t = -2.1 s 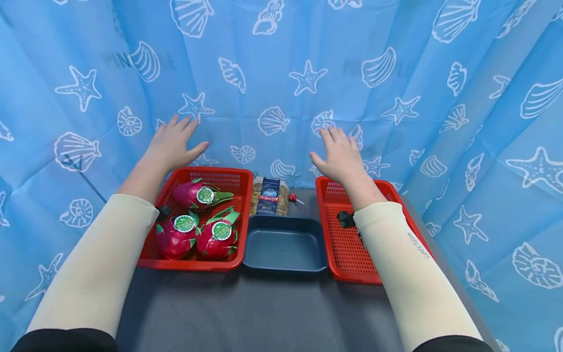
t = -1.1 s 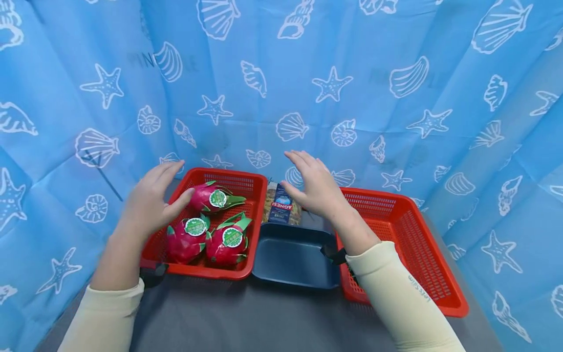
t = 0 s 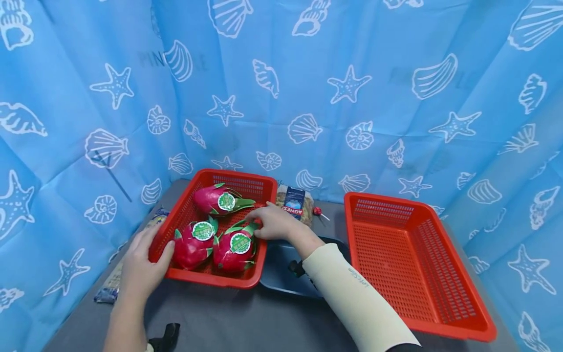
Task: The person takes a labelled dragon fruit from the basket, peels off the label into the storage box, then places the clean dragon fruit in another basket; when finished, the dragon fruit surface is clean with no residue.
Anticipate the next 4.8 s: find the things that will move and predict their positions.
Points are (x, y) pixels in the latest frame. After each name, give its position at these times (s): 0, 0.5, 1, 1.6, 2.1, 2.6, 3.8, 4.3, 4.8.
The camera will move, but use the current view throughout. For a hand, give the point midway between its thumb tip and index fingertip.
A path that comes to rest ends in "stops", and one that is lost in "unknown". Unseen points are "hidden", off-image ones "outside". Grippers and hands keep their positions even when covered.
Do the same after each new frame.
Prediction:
pink dragon fruit: (235, 249) (233, 251) (233, 250) (230, 238) (253, 233) (287, 302) (291, 326) stops
round green and white label: (240, 243) (238, 245) (237, 246) (238, 233) (264, 230) (304, 300) (297, 318) stops
left hand: (174, 236) (172, 238) (170, 239) (165, 241) (165, 242) (165, 241) (163, 242) (179, 239) (257, 272)
right hand: (254, 227) (251, 231) (251, 231) (257, 219) (285, 223) (323, 290) (320, 330) stops

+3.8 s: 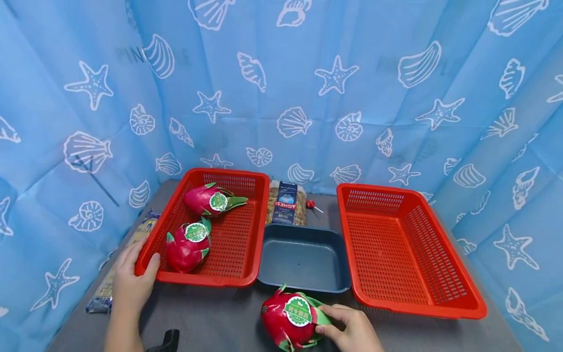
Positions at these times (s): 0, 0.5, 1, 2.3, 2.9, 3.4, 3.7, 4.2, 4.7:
round green and white label: (297, 311) (297, 310) (297, 310) (296, 313) (296, 313) (297, 313) (297, 313) (297, 307) (298, 277)
left hand: (156, 246) (172, 242) (255, 269) (297, 306) stops
right hand: (320, 321) (319, 318) (319, 318) (319, 321) (317, 322) (315, 304) (302, 302) (301, 298) (305, 270)

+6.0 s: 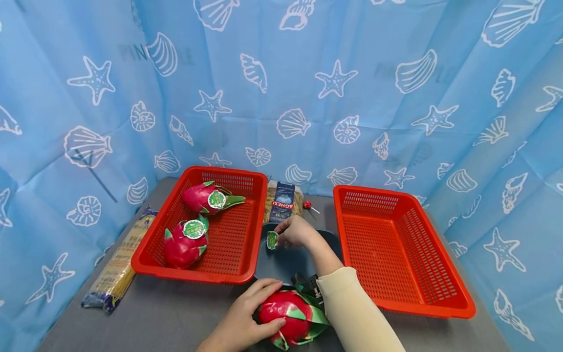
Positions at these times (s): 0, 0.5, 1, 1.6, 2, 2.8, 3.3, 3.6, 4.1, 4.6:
pink dragon fruit: (289, 318) (288, 318) (288, 317) (289, 316) (290, 317) (290, 317) (290, 317) (291, 315) (305, 314) (369, 269)
left hand: (291, 301) (291, 301) (291, 301) (291, 308) (290, 310) (290, 313) (291, 314) (291, 312) (299, 308) (365, 267)
right hand: (281, 237) (279, 242) (289, 226) (328, 231) (369, 231) (458, 244) (467, 269) (460, 277) (458, 273) (461, 278)

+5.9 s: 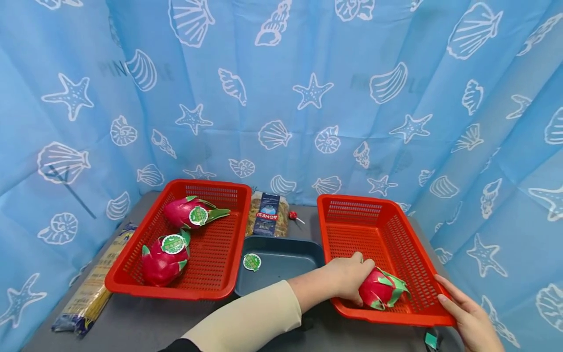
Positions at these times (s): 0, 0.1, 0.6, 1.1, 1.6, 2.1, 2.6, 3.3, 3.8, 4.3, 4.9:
left hand: (374, 290) (374, 290) (376, 287) (361, 281) (308, 270) (253, 243) (187, 226) (128, 229) (133, 242) stops
right hand: (442, 282) (442, 282) (443, 281) (444, 281) (443, 280) (443, 283) (443, 282) (444, 282) (444, 281) (455, 266) (418, 238)

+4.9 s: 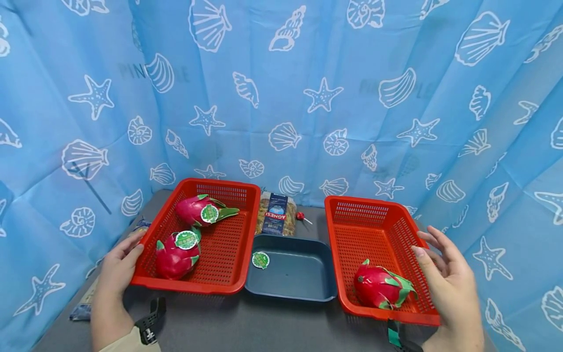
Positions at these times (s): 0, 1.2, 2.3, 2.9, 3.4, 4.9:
pink dragon fruit with label: (178, 255) (178, 255) (178, 255) (178, 256) (176, 253) (206, 235)
right hand: (426, 237) (278, 214) (201, 225) (200, 241) (207, 247) (253, 243)

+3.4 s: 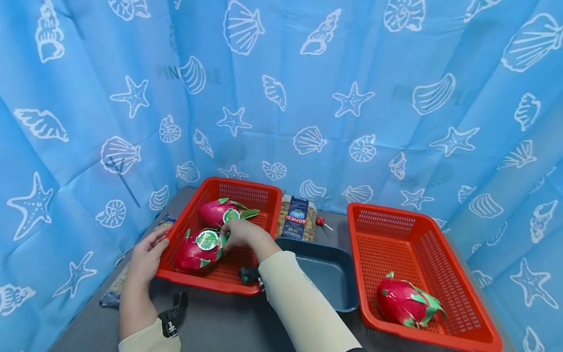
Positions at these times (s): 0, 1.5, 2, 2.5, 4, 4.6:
pink dragon fruit with label: (199, 250) (232, 236) (289, 282) (300, 329) (286, 330) (285, 330)
left hand: (174, 232) (174, 232) (174, 233) (174, 232) (183, 220) (248, 256)
right hand: (228, 247) (278, 247) (330, 302) (337, 349) (317, 346) (317, 345)

